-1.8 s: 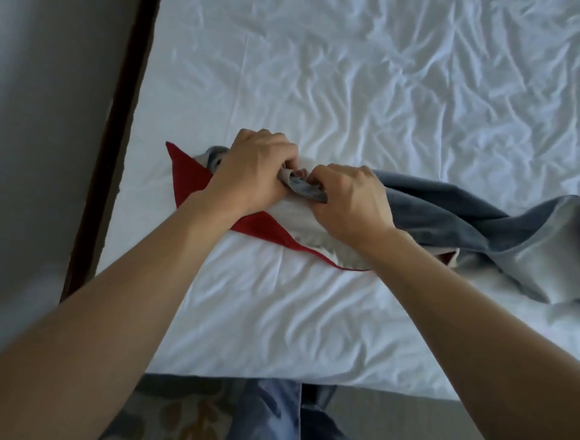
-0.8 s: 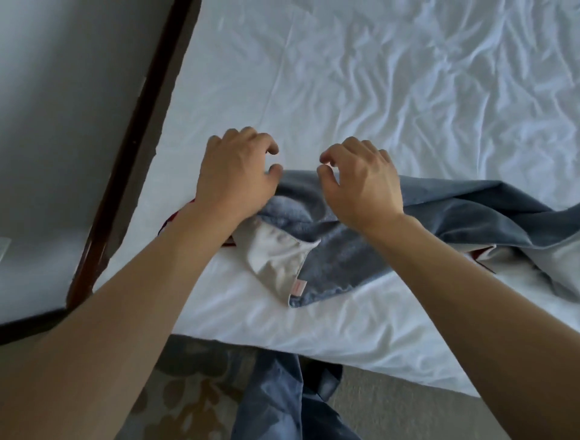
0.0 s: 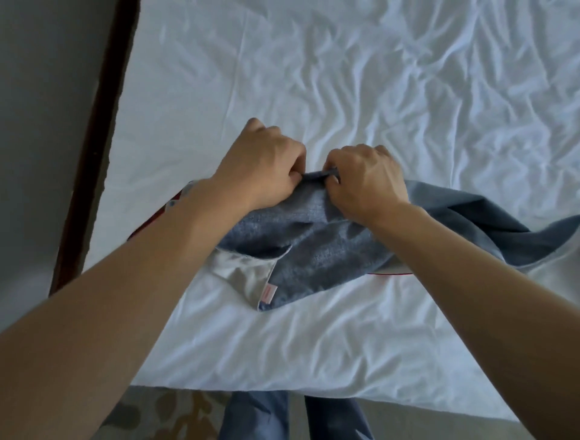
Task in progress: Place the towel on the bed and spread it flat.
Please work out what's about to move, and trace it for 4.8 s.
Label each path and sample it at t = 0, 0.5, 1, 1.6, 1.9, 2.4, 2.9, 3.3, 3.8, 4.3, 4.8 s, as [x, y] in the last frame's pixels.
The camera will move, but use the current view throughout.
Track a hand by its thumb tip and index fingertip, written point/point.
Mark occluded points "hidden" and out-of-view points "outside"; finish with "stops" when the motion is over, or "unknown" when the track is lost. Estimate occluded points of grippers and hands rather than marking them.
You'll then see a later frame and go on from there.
blue-grey towel with red stripe: [444, 213] [474, 241] [444, 228] [331, 198] [287, 178] [235, 161] [240, 168] [211, 152] [229, 160] [341, 210] [432, 246]
left hand: [300, 166]/[300, 169] [312, 271]/[305, 282] [289, 228]/[290, 227] [262, 132]/[256, 130] [237, 82]/[232, 75] [162, 60]/[160, 42] [150, 96]/[143, 105] [78, 107]/[70, 112] [69, 130]/[56, 123] [346, 133]/[349, 131] [413, 181]/[411, 179]
right hand: [339, 173]/[334, 172] [323, 213]/[317, 201] [311, 212]/[307, 208] [330, 123]/[324, 122] [304, 83]/[303, 81] [221, 75]/[239, 80] [152, 86]/[133, 77] [118, 42]/[132, 55] [88, 63]/[64, 54] [385, 128]/[379, 122] [450, 205]/[447, 201]

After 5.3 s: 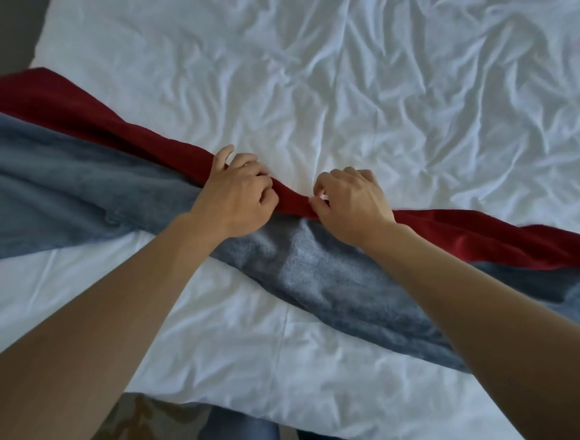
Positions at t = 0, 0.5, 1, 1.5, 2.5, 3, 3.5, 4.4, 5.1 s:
blue-grey towel with red stripe: [304, 254] [290, 243] [274, 202] [313, 226] [464, 274] [513, 277] [549, 276] [559, 258] [509, 254]
left hand: [270, 191]/[261, 198] [268, 160]/[268, 160] [228, 98]/[227, 93] [343, 153]/[343, 149] [498, 173]/[491, 171] [565, 192]/[556, 183] outside outside outside
right hand: [313, 193]/[320, 196] [277, 175]/[276, 167] [327, 131]/[331, 130] [372, 184]/[375, 177] [559, 230]/[548, 226] outside outside outside outside

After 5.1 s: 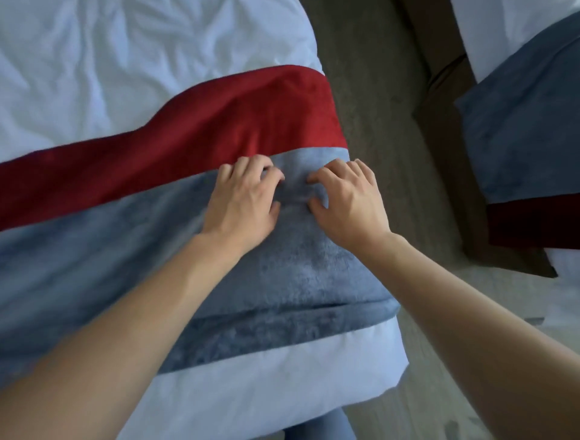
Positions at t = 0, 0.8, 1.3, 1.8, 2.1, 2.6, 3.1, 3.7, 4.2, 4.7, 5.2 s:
blue-grey towel with red stripe: [163, 236] [155, 281] [155, 292] [147, 308] [84, 305] outside outside outside outside outside outside
left hand: [274, 202]/[277, 179] [270, 340]/[267, 326] [273, 357]/[276, 359] [282, 388]/[294, 383] [166, 396]/[181, 387] outside outside outside outside outside outside
right hand: [318, 195]/[315, 182] [322, 328]/[317, 324] [355, 347]/[345, 347] [371, 371]/[360, 368] [242, 388]/[234, 391] [16, 415]/[2, 416] outside outside outside outside outside

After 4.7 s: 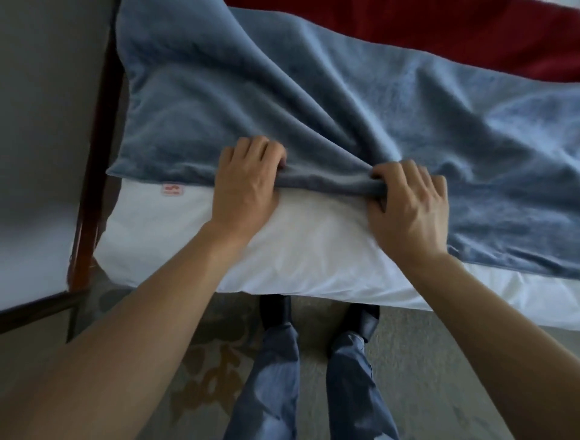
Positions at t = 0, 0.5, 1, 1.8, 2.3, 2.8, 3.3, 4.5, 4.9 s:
blue-grey towel with red stripe: [390, 118] [368, 131] [377, 132] [377, 124] [459, 147] [476, 153] [301, 98] [240, 83] [239, 72]
left hand: [259, 178]/[273, 165] [197, 225]/[207, 218] [182, 227]/[190, 231] [236, 225]/[251, 221] [385, 242]/[405, 242] [382, 273]/[395, 272] [153, 209]/[154, 197] [112, 187]/[110, 174] [128, 18]/outside
right hand: [383, 191]/[382, 178] [309, 227]/[300, 225] [330, 241]/[315, 235] [387, 243]/[374, 223] [485, 274]/[479, 262] [452, 291]/[451, 284] [183, 158]/[185, 152] [129, 74]/[130, 69] [145, 3]/outside

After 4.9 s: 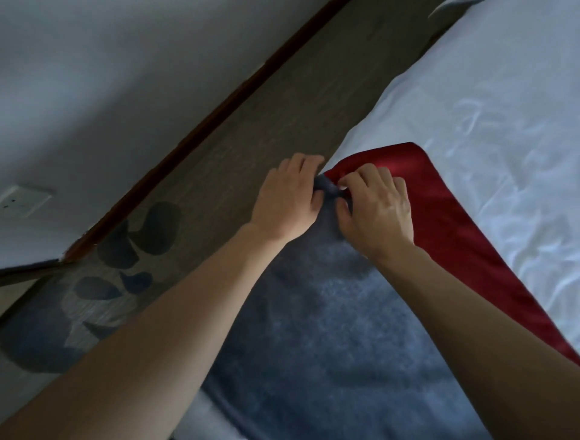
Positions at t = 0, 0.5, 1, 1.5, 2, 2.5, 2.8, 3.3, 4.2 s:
blue-grey towel with red stripe: [390, 331] [404, 303] [407, 300] [401, 306] [428, 327] [427, 318] [440, 332] [446, 346] [525, 410]
left hand: [321, 190]/[320, 163] [368, 165]/[354, 162] [361, 141]/[346, 168] [341, 141]/[336, 114] [418, 170]/[421, 166] [410, 154]/[403, 149] [444, 183]/[444, 175] [444, 179]/[438, 172] [578, 304]/[569, 295]
right hand: [345, 196]/[348, 187] [387, 157]/[406, 137] [394, 163]/[389, 147] [379, 154]/[384, 134] [438, 199]/[437, 196] [439, 179]/[439, 182] [452, 197]/[448, 194] [473, 206]/[467, 208] outside

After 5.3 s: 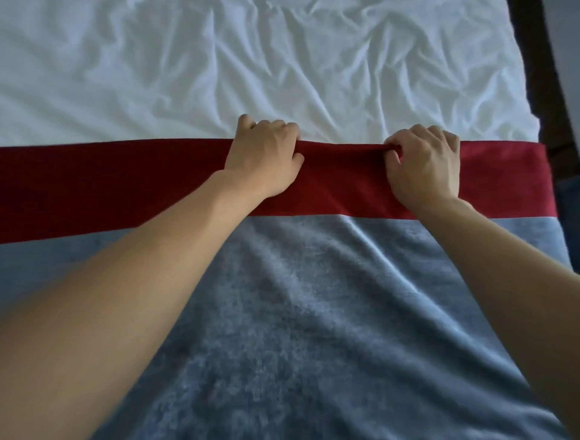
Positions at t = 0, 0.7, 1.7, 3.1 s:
blue-grey towel with red stripe: [281, 277] [317, 278] [234, 273] [234, 273]
left hand: [302, 146]/[291, 137] [430, 139]/[419, 138] [330, 230]/[332, 189] [139, 294]/[105, 251]
right hand: [394, 147]/[390, 141] [480, 146]/[468, 144] [353, 234]/[349, 204] [304, 273]/[330, 240]

